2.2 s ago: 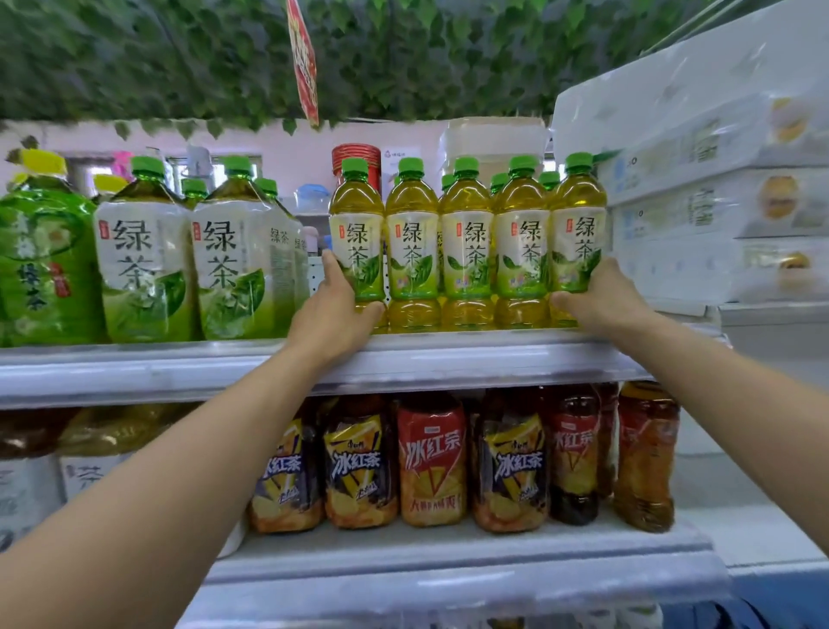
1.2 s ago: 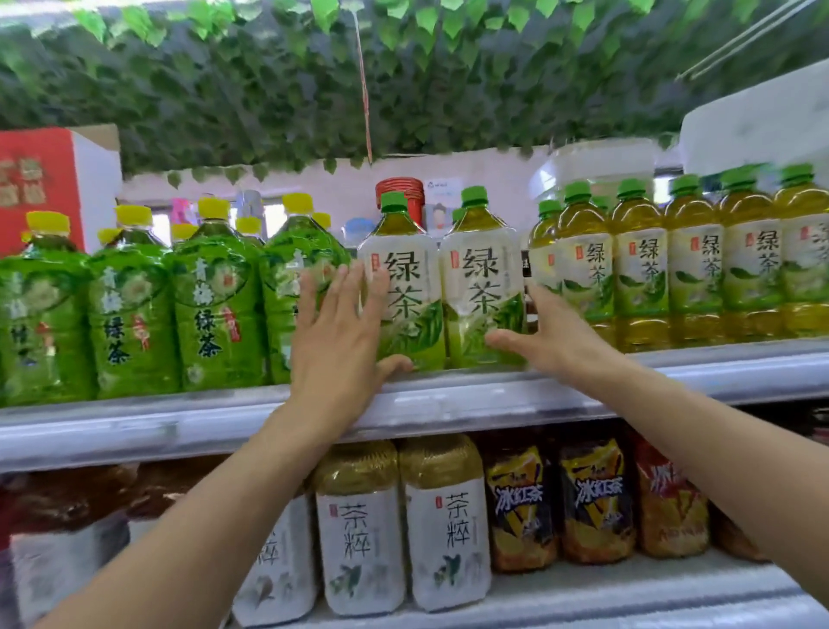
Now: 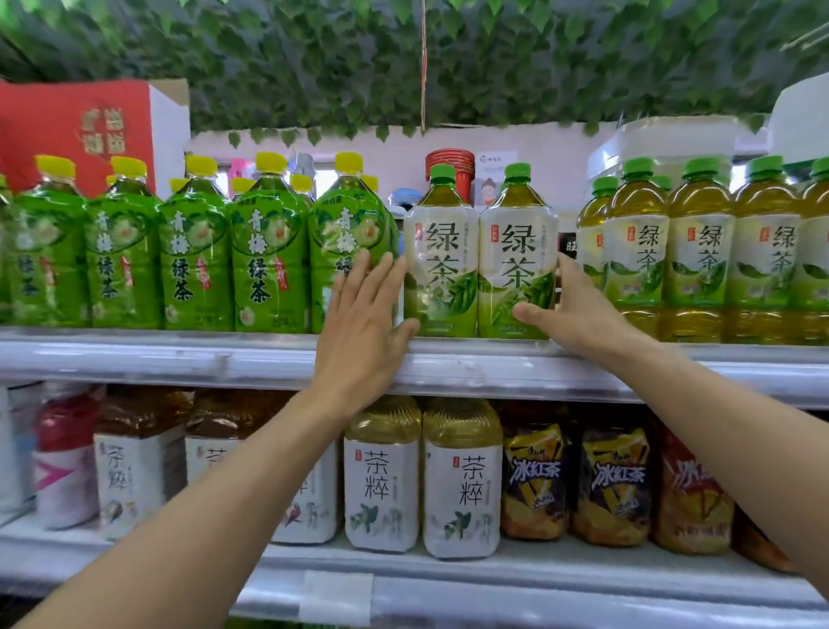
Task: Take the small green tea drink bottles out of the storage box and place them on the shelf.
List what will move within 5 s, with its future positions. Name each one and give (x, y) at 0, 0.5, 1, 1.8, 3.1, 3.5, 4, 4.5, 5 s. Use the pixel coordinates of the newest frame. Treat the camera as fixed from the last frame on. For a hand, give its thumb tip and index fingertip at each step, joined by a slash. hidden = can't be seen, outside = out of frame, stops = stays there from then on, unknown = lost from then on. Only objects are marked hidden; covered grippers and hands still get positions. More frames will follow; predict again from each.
large yellow-capped green plum tea bottle: (52, 249) (52, 249) (52, 249) (52, 249) (52, 249) (52, 249) (51, 249) (79, 251) (96, 252)
left hand: (421, 311)/(401, 246) (277, 310)/(244, 237) (281, 314)/(252, 228) (297, 310)/(265, 226) (215, 309)/(198, 239) (177, 312)/(163, 247) (66, 295)/(21, 233) (82, 286)/(56, 235) (100, 287)/(72, 238)
right hand: (512, 306)/(531, 260) (428, 294)/(450, 231) (334, 313)/(387, 237) (337, 313)/(384, 255) (279, 310)/(296, 224) (280, 310)/(292, 231) (114, 313)/(125, 235) (129, 315)/(144, 238) (139, 314)/(151, 241)

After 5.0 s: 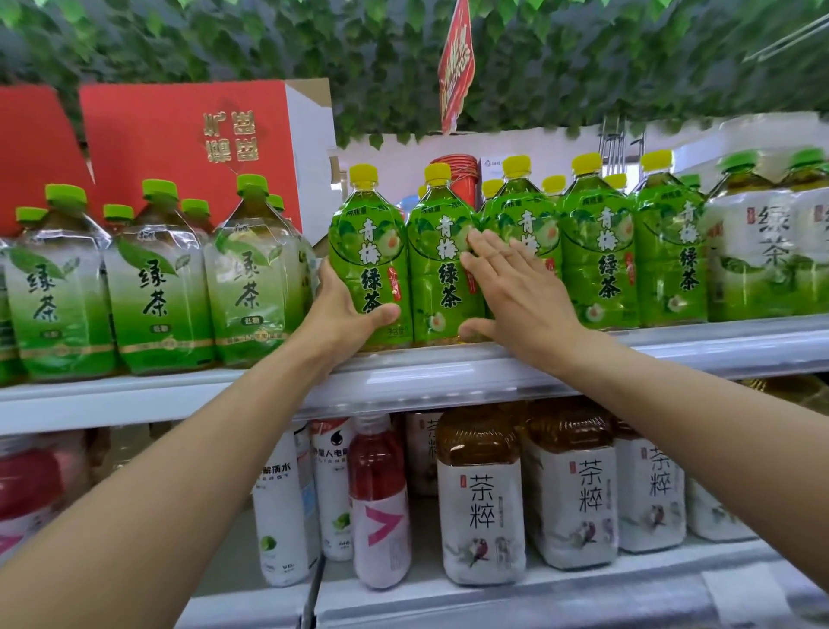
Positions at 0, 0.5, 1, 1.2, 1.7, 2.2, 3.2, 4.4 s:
left hand: (403, 301)/(322, 250) (405, 315)/(325, 250) (311, 358)/(277, 279) (193, 352)/(156, 273) (160, 355)/(128, 266) (166, 358)/(115, 259) (162, 353)/(124, 265) outside
right hand: (454, 327)/(463, 245) (482, 303)/(502, 237) (415, 320)/(431, 254) (268, 329)/(299, 263) (257, 312)/(266, 312) (243, 321)/(281, 310) (252, 319)/(302, 300) (74, 356)/(64, 271)

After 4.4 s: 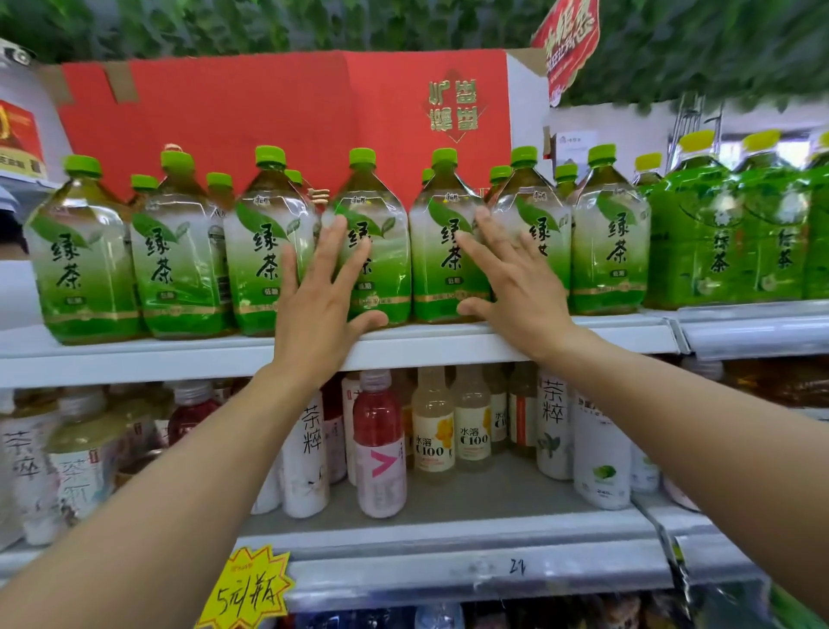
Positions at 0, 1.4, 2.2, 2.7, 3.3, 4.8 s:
left hand: (382, 312)/(359, 235) (316, 328)/(324, 269) (203, 323)/(184, 241) (213, 318)/(199, 240) (103, 280)/(121, 254) (143, 291)/(56, 221)
right hand: (456, 303)/(459, 226) (449, 299)/(454, 242) (273, 315)/(278, 240) (273, 312)/(276, 239) (275, 312)/(278, 233) (244, 275)/(243, 209)

